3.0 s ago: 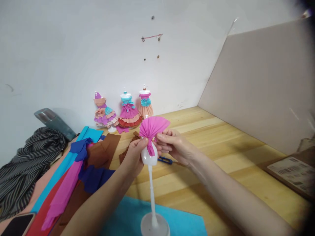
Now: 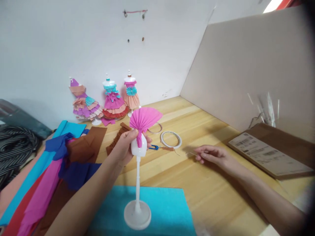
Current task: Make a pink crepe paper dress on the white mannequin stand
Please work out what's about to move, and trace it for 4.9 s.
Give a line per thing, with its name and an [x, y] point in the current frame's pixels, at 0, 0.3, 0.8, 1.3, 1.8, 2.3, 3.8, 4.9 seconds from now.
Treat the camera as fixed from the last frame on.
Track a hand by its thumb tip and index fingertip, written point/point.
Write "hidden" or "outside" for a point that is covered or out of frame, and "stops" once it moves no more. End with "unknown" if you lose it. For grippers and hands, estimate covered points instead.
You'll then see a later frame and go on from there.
white mannequin stand: [139, 159] [140, 161] [144, 163] [145, 161] [147, 160] [150, 163] [151, 165] hidden
pink crepe paper fan: [144, 121] [146, 121] [149, 123] [149, 123] [151, 123] [158, 129] [160, 131] [163, 130]
thin gold wire tie: [192, 153] [195, 154] [191, 153] [189, 152] [185, 153] [170, 147] [157, 143] [159, 141]
left hand: [141, 129]/[144, 138] [141, 131]/[147, 139] [143, 132]/[148, 141] [148, 132]/[150, 139] [150, 131]/[152, 139] [155, 137]/[157, 147] [158, 139]/[155, 150] unknown
right hand: [201, 154]/[195, 153] [202, 149]/[196, 149] [196, 151]/[194, 152] [195, 154]/[192, 154] [189, 147]/[190, 148] [173, 147]/[174, 144] [161, 145]/[156, 148] [162, 142]/[159, 148]

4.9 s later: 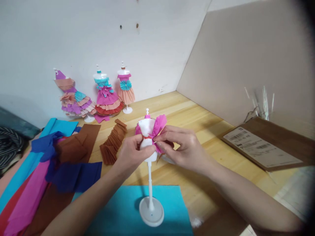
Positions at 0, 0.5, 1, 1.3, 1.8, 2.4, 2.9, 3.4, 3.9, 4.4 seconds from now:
white mannequin stand: hidden [149, 164] [147, 164] [147, 166] [144, 168] [142, 166] [148, 164] [149, 164] [151, 169] [136, 161]
pink crepe paper fan: [158, 127] [156, 127] [159, 128] [159, 127] [159, 126] [152, 123] [152, 122] [154, 123] [156, 127] [147, 119]
thin gold wire tie: [155, 138] [153, 140] [153, 139] [151, 139] [154, 139] [152, 137] [153, 135] [150, 137] [150, 141] [140, 130]
right hand: [158, 140]/[155, 147] [158, 141]/[154, 148] [157, 141]/[154, 148] [154, 142]/[151, 147] [154, 142]/[156, 145] [163, 141]/[163, 139] [155, 137]/[161, 134] [155, 138]/[160, 134] [158, 140]/[156, 138] [157, 132]/[157, 132]

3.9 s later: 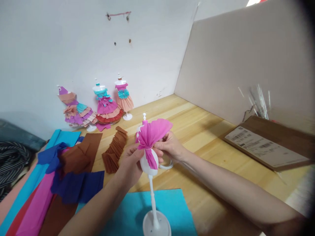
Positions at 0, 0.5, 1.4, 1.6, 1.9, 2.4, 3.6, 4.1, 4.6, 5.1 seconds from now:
white mannequin stand: [151, 176] [135, 168] [125, 162] [127, 163] [128, 163] [127, 163] [130, 166] stops
pink crepe paper fan: [153, 134] [143, 126] [144, 130] [145, 131] [146, 131] [144, 129] [148, 132] stops
blue thread snips: hidden hidden [149, 149] [148, 148] [153, 145] [159, 141] stops
thin gold wire tie: [148, 148] [137, 137] hidden hidden hidden hidden hidden hidden hidden hidden
left hand: [146, 148]/[152, 155] [137, 135]/[144, 143] [136, 136]/[139, 145] [136, 136]/[139, 147] [136, 137]/[141, 146] [135, 136]/[141, 144] [139, 138]/[142, 150] stops
right hand: [154, 147]/[153, 145] [155, 137]/[156, 138] [159, 151]/[161, 152] [150, 149]/[147, 146] [160, 147]/[155, 148] [157, 142]/[153, 146] [152, 144]/[151, 146] [152, 145]/[153, 149] [152, 146]/[152, 149] [153, 145]/[155, 150]

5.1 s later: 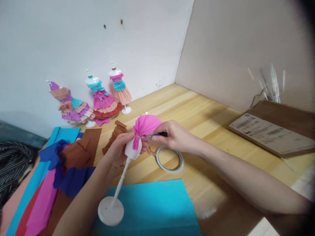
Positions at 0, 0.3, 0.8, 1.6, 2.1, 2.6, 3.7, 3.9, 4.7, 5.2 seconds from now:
white mannequin stand: [129, 160] [128, 160] [126, 158] [125, 156] [125, 160] [121, 164] [134, 162] [134, 160] [138, 157] [137, 154]
pink crepe paper fan: [146, 126] [146, 126] [143, 125] [140, 122] [142, 126] [125, 117] [139, 125] [140, 124] [136, 119] [133, 118]
blue thread snips: [155, 135] [156, 136] [159, 135] [174, 137] stops
white tape roll: [170, 159] [170, 159] [170, 159] [170, 160] [185, 150] stops
left hand: [136, 133]/[140, 143] [137, 134]/[140, 143] [135, 132]/[140, 139] [131, 129]/[139, 138] [132, 131]/[139, 142] [115, 130]/[130, 138] [131, 138]/[140, 134] [132, 137]/[141, 131] [129, 132]/[134, 134] [128, 131]/[133, 132]
right hand: [151, 138]/[154, 143] [151, 140]/[152, 144] [153, 139]/[164, 143] [165, 148]/[157, 148] [175, 139]/[168, 143] [173, 141]/[162, 133] [141, 139]/[134, 127] [142, 136]/[132, 125] [138, 141]/[138, 127] [136, 141]/[137, 129]

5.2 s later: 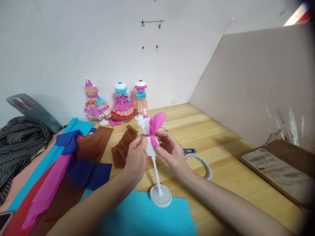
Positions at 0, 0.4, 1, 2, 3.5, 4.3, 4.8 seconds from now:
white mannequin stand: [154, 158] [155, 159] [154, 162] [148, 153] [151, 161] [148, 150] [144, 148]
pink crepe paper fan: [156, 125] [157, 125] [162, 127] [159, 131] [173, 149] [157, 135] [135, 136]
left hand: [151, 134]/[153, 137] [151, 135]/[153, 136] [159, 140]/[158, 142] [138, 134]/[148, 133] [134, 119]/[160, 119] [131, 118]/[144, 121] [118, 113]/[135, 116]
right hand: [156, 145]/[155, 135] [159, 139]/[156, 135] [153, 138]/[157, 142] [144, 159]/[147, 156] [145, 168]/[137, 153] [145, 159]/[152, 157] [144, 158]/[149, 157]

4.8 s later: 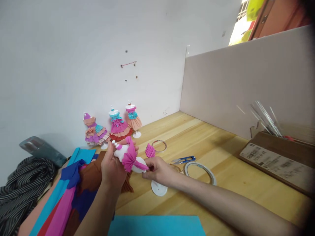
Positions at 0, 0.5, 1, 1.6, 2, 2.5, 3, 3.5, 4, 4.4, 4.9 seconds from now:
white mannequin stand: [139, 167] [138, 164] [160, 135] [149, 155] [148, 157] [164, 131] [165, 130] [161, 136] [150, 148] [148, 155] [148, 152]
pink crepe paper fan: [130, 156] [138, 149] [169, 115] [160, 138] [161, 141] [172, 108] [172, 107] [165, 113] [156, 127] [156, 139] [157, 135]
small pleated pink crepe paper piece: [150, 151] [150, 151] [150, 151] [150, 151] [150, 151] [150, 151] [154, 152] [150, 150] [127, 140] [108, 138] [96, 152]
left hand: [113, 139]/[126, 140] [116, 139]/[127, 139] [100, 139]/[114, 137] [100, 140]/[112, 143] [97, 138]/[112, 145] [145, 159]/[143, 163] [155, 159]/[155, 155] [145, 154]/[147, 156] [121, 139]/[119, 140] [104, 141]/[100, 142] [102, 155]/[97, 162]
right hand: [143, 177]/[148, 175] [140, 175]/[142, 173] [155, 142]/[155, 140] [145, 164]/[149, 162] [143, 170]/[146, 169] [161, 147]/[161, 145] [162, 145]/[162, 142] [159, 151]/[159, 148] [148, 161]/[149, 160] [146, 166]/[148, 167] [145, 164]/[147, 168]

